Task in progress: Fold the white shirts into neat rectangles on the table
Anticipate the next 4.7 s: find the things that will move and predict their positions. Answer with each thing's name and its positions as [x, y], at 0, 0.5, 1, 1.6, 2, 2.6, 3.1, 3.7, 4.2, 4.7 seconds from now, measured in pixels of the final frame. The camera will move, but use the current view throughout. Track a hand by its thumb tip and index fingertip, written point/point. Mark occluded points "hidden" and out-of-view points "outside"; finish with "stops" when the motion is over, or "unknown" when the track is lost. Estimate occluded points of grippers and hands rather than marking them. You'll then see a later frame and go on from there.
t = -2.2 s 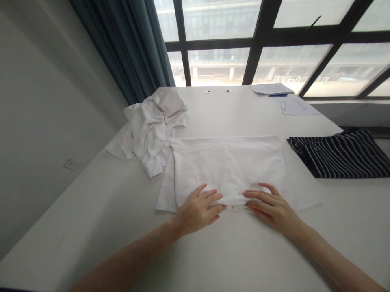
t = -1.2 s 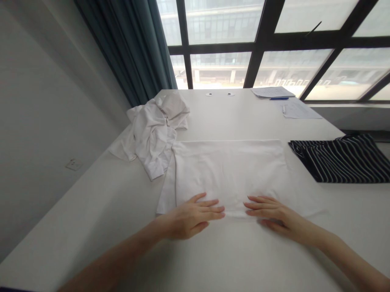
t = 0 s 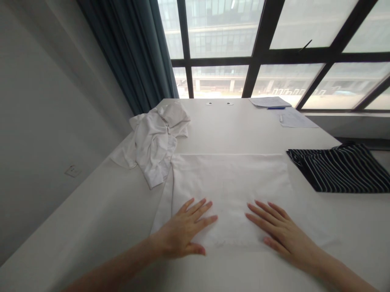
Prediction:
left hand: [207, 251]/[216, 219] [214, 166]/[214, 155] [213, 167]/[210, 155] [203, 166]/[201, 154] [195, 161]/[192, 152] [178, 156]/[177, 154] [175, 152]/[171, 148] [175, 156]/[180, 152] [179, 156]/[184, 150] [200, 166]/[202, 156]
right hand: [261, 236]/[248, 216] [234, 167]/[230, 157] [232, 165]/[230, 154] [255, 165]/[254, 154] [267, 164]/[269, 156] [274, 155]/[272, 153] [283, 152]/[283, 148] [277, 156]/[275, 152] [273, 158]/[271, 152] [252, 163]/[250, 155]

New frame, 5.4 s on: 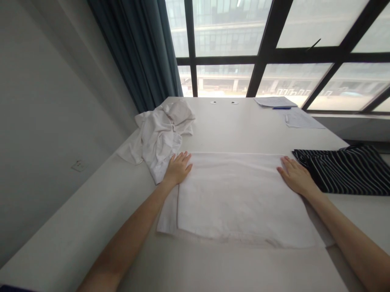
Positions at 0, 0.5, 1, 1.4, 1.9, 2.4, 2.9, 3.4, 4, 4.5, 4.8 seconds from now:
folded white shirt: [238, 195] [238, 195] [243, 196] [223, 199] [223, 198] [222, 197] [223, 195] [218, 188] [207, 190] [232, 186] [225, 188]
left hand: [191, 164]/[191, 155] [206, 219]/[216, 202] [214, 205]/[226, 201] [217, 158]/[228, 162] [227, 157]/[230, 159] [242, 158]/[240, 155] [243, 158]/[241, 147] [212, 150]/[218, 142] [196, 165]/[196, 155] [217, 162]/[218, 150] [206, 158]/[205, 145]
right hand: [279, 167]/[281, 158] [303, 192]/[305, 187] [296, 181]/[294, 183] [244, 181]/[238, 179] [251, 185]/[247, 192] [253, 224]/[248, 208] [275, 219]/[265, 213] [261, 230]/[249, 214] [242, 228]/[226, 212] [276, 220]/[260, 207] [270, 232]/[257, 211]

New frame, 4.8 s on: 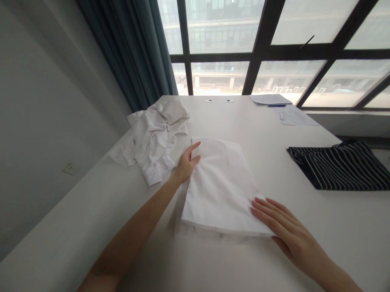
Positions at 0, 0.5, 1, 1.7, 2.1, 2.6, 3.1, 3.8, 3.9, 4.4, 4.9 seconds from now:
folded white shirt: [221, 187] [217, 192] [221, 195] [225, 199] [223, 203] [219, 199] stops
left hand: [201, 158]/[200, 144] [192, 168]/[193, 156] [198, 168]/[199, 156] [200, 167]/[201, 154] [196, 169]/[194, 156] [192, 180]/[197, 170] [195, 188]/[198, 177] [203, 177]/[209, 167] [205, 177]/[209, 165] [206, 179]/[208, 167] [213, 208]/[216, 184]
right hand: [266, 231]/[252, 210] [255, 229]/[248, 199] [258, 208]/[255, 186] [235, 146]/[235, 149] [226, 151]/[228, 154] [228, 151]/[230, 156] [229, 172]/[224, 163] [224, 210]/[217, 189] [223, 219]/[214, 195] [230, 267]/[212, 245] [226, 175]/[222, 163]

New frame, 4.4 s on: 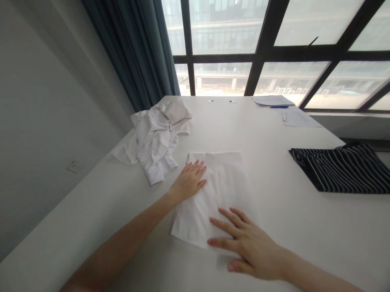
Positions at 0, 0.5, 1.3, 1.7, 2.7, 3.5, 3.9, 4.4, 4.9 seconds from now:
folded white shirt: [215, 201] [215, 201] [219, 204] [218, 203] [219, 215] [220, 216] [219, 211] stops
left hand: [206, 181]/[209, 169] [213, 210]/[216, 186] [209, 188]/[212, 176] [206, 163]/[206, 152] [196, 158]/[194, 156] [194, 159]/[189, 159] [197, 158]/[202, 153] [213, 169]/[214, 158] [200, 173]/[203, 162]
right hand: [229, 270]/[211, 247] [226, 177]/[222, 165] [237, 152]/[236, 151] [236, 152]/[237, 151] [239, 157]/[240, 161] [237, 159]/[241, 157] [231, 160]/[228, 156] [220, 170]/[217, 159] [217, 197]/[213, 179]

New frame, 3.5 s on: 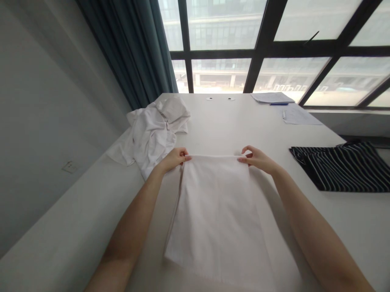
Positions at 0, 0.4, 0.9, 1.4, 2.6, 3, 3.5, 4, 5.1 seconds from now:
folded white shirt: [221, 219] [220, 213] [219, 213] [219, 213] [221, 193] stops
left hand: [193, 159]/[187, 159] [196, 158]/[201, 153] [213, 170]/[213, 158] [200, 174]/[202, 162] [197, 160]/[203, 155] [189, 170]/[202, 168] [193, 171]/[200, 169] [191, 166]/[197, 168] [207, 172]/[210, 161]
right hand: [238, 159]/[241, 156] [232, 160]/[228, 155] [220, 170]/[216, 159] [218, 198]/[213, 179] [200, 225]/[193, 222] [223, 191]/[218, 193] [203, 229]/[197, 213] [217, 209]/[209, 209] [206, 253]/[189, 237]

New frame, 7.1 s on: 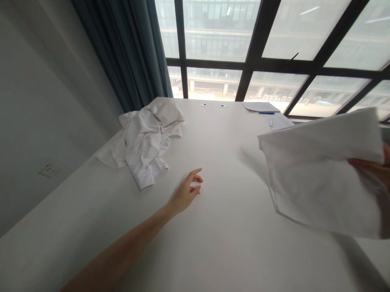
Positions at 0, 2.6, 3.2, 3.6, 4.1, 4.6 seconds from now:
crumpled white shirt: [145, 146] [145, 146] [145, 146] [144, 141] [151, 141] [172, 150]
left hand: [199, 187]/[202, 171] [200, 186]/[203, 175] [189, 174]/[195, 171] [155, 159]/[146, 155] [164, 149]/[166, 152] [216, 184]/[216, 188]

